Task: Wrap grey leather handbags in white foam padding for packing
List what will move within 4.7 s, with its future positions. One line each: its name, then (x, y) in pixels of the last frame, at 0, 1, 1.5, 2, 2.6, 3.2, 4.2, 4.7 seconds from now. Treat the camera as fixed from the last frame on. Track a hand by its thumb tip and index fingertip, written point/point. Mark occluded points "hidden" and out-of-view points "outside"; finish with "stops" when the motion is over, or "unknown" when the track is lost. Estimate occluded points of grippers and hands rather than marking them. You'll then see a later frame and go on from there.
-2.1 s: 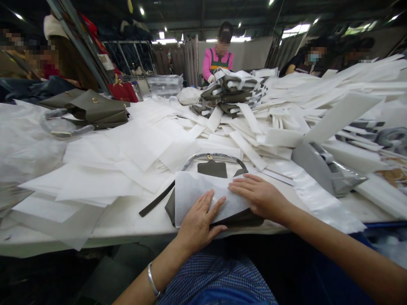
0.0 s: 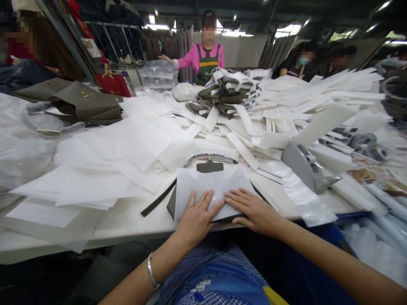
thin white foam sheet: (213, 192) (212, 189) (212, 191) (213, 189) (213, 191) (214, 192) (212, 183) (212, 186)
left hand: (216, 220)/(224, 199) (209, 221)/(224, 202) (210, 223)/(222, 203) (210, 223)/(223, 202) (212, 224)/(216, 201) (209, 231)/(215, 204) (210, 184)/(204, 174) (206, 182)/(199, 183)
right hand: (233, 221)/(223, 199) (224, 212)/(215, 196) (226, 211)/(215, 200) (220, 206)/(215, 193) (220, 208)/(210, 192) (224, 215)/(212, 193) (224, 186)/(222, 176) (223, 181)/(228, 182)

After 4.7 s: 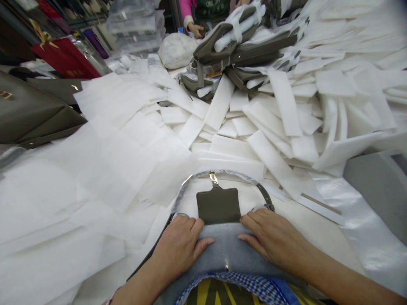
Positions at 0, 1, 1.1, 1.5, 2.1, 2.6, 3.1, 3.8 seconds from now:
grey leather handbag: (221, 246) (226, 248) (226, 251) (228, 247) (226, 255) (223, 256) (224, 253) (228, 255)
thin white foam sheet: (223, 248) (234, 260) (235, 262) (236, 267) (236, 284) outside (208, 289) (242, 289)
left hand: (212, 241)/(201, 235) (232, 300)/(233, 252) outside/(233, 254) outside/(234, 257) outside/(232, 263) outside outside outside
right hand: (241, 237)/(248, 234) (233, 221)/(238, 216) (233, 222)/(239, 217) (221, 195)/(221, 188) (243, 265)/(217, 266) (237, 272)/(218, 268) (224, 273)/(225, 271) (284, 183)/(280, 165)

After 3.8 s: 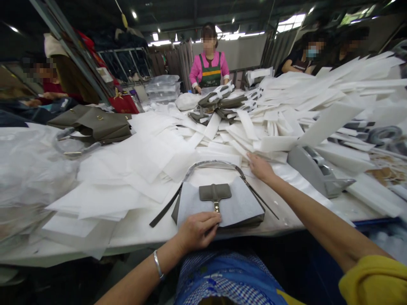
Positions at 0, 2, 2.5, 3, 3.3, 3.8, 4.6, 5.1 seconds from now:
thin white foam sheet: (224, 207) hidden (217, 201) (221, 207) stops
white foam tube: hidden hidden hidden (288, 252) (230, 243) (228, 237) (224, 232) (228, 227)

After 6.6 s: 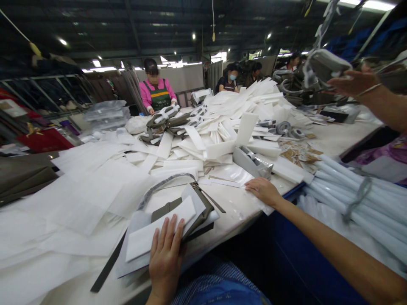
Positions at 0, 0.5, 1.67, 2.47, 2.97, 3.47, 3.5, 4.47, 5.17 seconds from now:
grey leather handbag: (168, 227) (167, 225) (165, 218) (164, 214) (172, 224) (165, 238) (164, 237) (160, 245) (161, 239)
thin white foam sheet: (163, 230) (162, 228) (160, 221) (158, 217) (170, 225) (162, 241) (161, 241) (159, 248) (160, 242)
white foam pad strip: (162, 229) (160, 227) (156, 222) (153, 219) (170, 223) (162, 239) (161, 239) (161, 245) (161, 239)
clear plastic strip: (251, 191) (258, 217) hidden hidden (204, 246) (201, 250) (200, 250) (177, 182) (186, 212)
left hand: (179, 238)/(182, 221) (179, 237)/(181, 220) (177, 231)/(171, 216) (175, 232)/(166, 214) (182, 235)/(189, 219) (178, 247)/(184, 229) (178, 249)/(183, 230) (182, 254)/(184, 234) (182, 246)/(183, 228)
right hand: (246, 188)/(244, 189) (252, 210)/(250, 213) unknown

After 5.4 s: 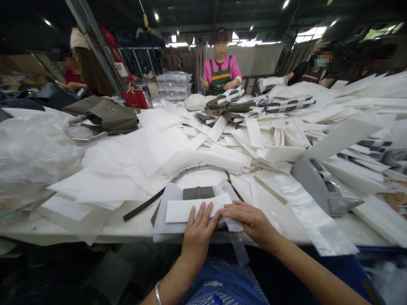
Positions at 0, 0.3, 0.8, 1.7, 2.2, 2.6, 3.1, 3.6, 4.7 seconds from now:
clear plastic strip: (233, 222) (234, 227) (234, 226) (234, 227) (233, 224) (234, 226) (234, 231) (235, 228) (234, 234)
left hand: (214, 223)/(221, 210) (210, 224)/(220, 210) (210, 224)/(224, 211) (229, 228)/(229, 212) (223, 224)/(228, 212) (223, 224)/(229, 212) (222, 223)/(229, 212) (223, 223)/(229, 212) (224, 228)/(230, 213)
right hand: (237, 216)/(222, 214) (240, 230)/(227, 224) (241, 236)/(228, 230) (248, 235)/(232, 225) (238, 225)/(230, 216) (254, 248)/(239, 241) (248, 259)/(234, 255) (245, 251)/(237, 252) (236, 232)/(245, 237)

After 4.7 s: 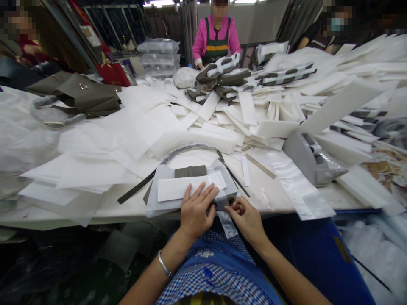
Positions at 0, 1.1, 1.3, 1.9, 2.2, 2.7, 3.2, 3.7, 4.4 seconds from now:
clear plastic strip: (223, 208) (225, 210) (226, 210) (223, 202) (218, 188) (214, 185) (217, 182) stops
right hand: (225, 206)/(234, 210) (239, 222)/(226, 216) (236, 219)/(224, 217) (236, 210)/(224, 212) (224, 187)/(221, 190) (216, 185)/(219, 186) (231, 178)/(232, 176) unknown

